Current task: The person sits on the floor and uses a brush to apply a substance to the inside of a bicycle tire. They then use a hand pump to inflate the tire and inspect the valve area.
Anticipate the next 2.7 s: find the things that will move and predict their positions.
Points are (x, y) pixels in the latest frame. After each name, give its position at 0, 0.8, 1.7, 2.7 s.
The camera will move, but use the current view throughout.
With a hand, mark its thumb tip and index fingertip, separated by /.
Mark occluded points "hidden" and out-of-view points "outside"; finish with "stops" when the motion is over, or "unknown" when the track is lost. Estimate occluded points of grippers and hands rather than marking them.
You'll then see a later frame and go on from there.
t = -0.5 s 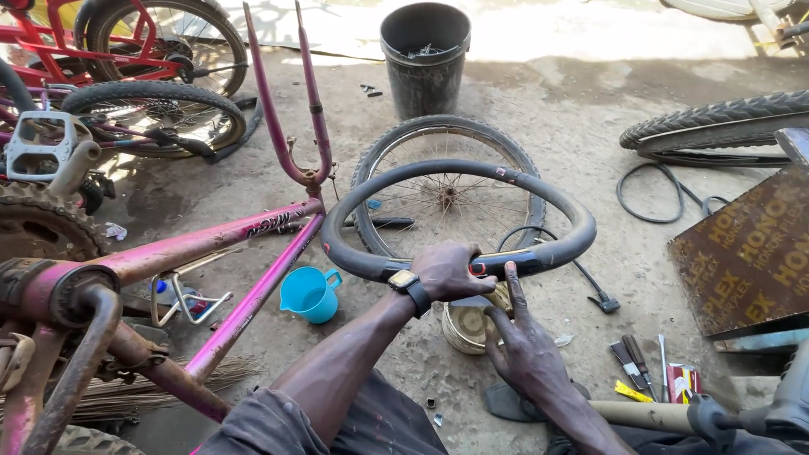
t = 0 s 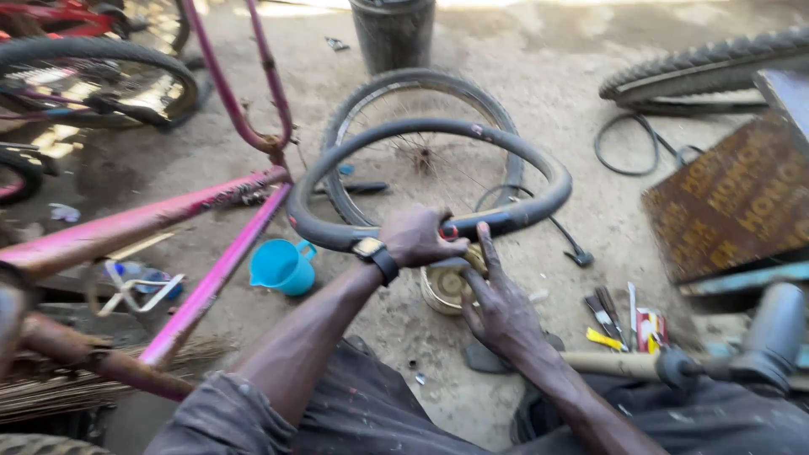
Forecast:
right hand: (468, 296)/(462, 273) (492, 292)/(475, 270) (522, 220)/(494, 176) (448, 145)/(452, 122)

